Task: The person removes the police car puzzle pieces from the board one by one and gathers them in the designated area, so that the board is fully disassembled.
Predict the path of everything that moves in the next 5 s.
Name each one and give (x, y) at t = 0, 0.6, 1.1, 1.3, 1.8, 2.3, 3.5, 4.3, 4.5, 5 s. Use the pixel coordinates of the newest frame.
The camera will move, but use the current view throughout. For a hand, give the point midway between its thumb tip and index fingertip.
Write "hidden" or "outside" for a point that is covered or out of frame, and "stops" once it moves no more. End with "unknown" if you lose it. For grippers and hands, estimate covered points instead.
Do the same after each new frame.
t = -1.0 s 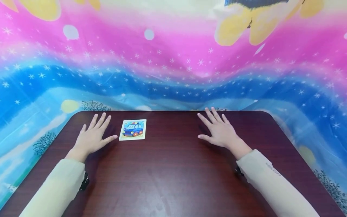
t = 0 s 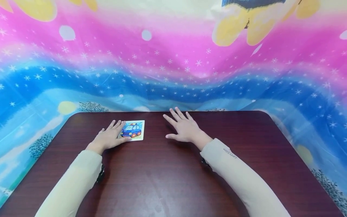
police car puzzle board: (132, 131) (137, 133) (141, 134) (143, 135) (145, 136) (149, 139) (164, 148) (172, 158) (174, 161) (178, 168)

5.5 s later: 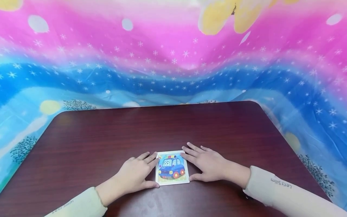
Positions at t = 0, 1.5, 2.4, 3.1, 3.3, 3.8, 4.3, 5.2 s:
right hand: (186, 167) (165, 161) (165, 163) (164, 162) (165, 162) (164, 161) (164, 159) (165, 154)

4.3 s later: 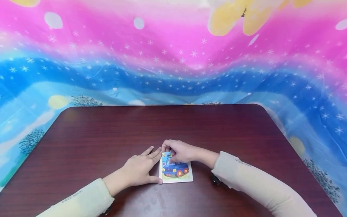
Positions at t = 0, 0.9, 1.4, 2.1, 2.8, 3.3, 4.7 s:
light blue corner puzzle piece with yellow spot: (166, 156) (167, 153) (175, 151) (196, 143) (200, 142) stops
right hand: (168, 158) (169, 152) (176, 148) (197, 140) (204, 138) (198, 139) (173, 160)

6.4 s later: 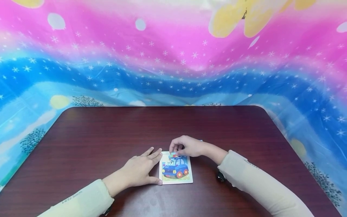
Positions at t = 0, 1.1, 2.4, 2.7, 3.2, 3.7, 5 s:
puzzle piece with red siren light: (174, 155) (187, 145) (211, 141) stops
right hand: (175, 155) (187, 142) (210, 139) (211, 139) (212, 137) (201, 139) (183, 163)

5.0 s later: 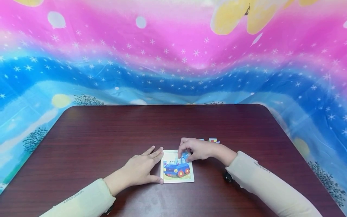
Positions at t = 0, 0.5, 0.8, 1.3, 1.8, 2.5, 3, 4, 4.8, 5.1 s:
sky blue corner puzzle piece: (185, 156) (185, 156) (185, 156) (184, 156) (184, 155) (183, 155) (185, 153) (203, 143) (221, 140) (226, 138)
right hand: (184, 162) (185, 162) (184, 161) (183, 160) (184, 155) (181, 154) (183, 150) (203, 140) (221, 136) (226, 135)

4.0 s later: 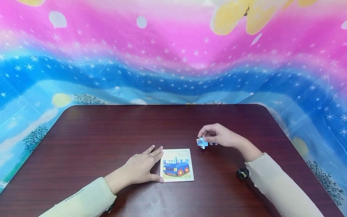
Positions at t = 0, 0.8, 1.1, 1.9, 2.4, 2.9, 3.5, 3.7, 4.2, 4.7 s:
sky blue corner puzzle piece: (203, 142) (221, 139) (225, 138) (227, 140) stops
right hand: (203, 139) (221, 136) (225, 134) (228, 136) (228, 135) (221, 133) (196, 143) (188, 146) (175, 156) (173, 161)

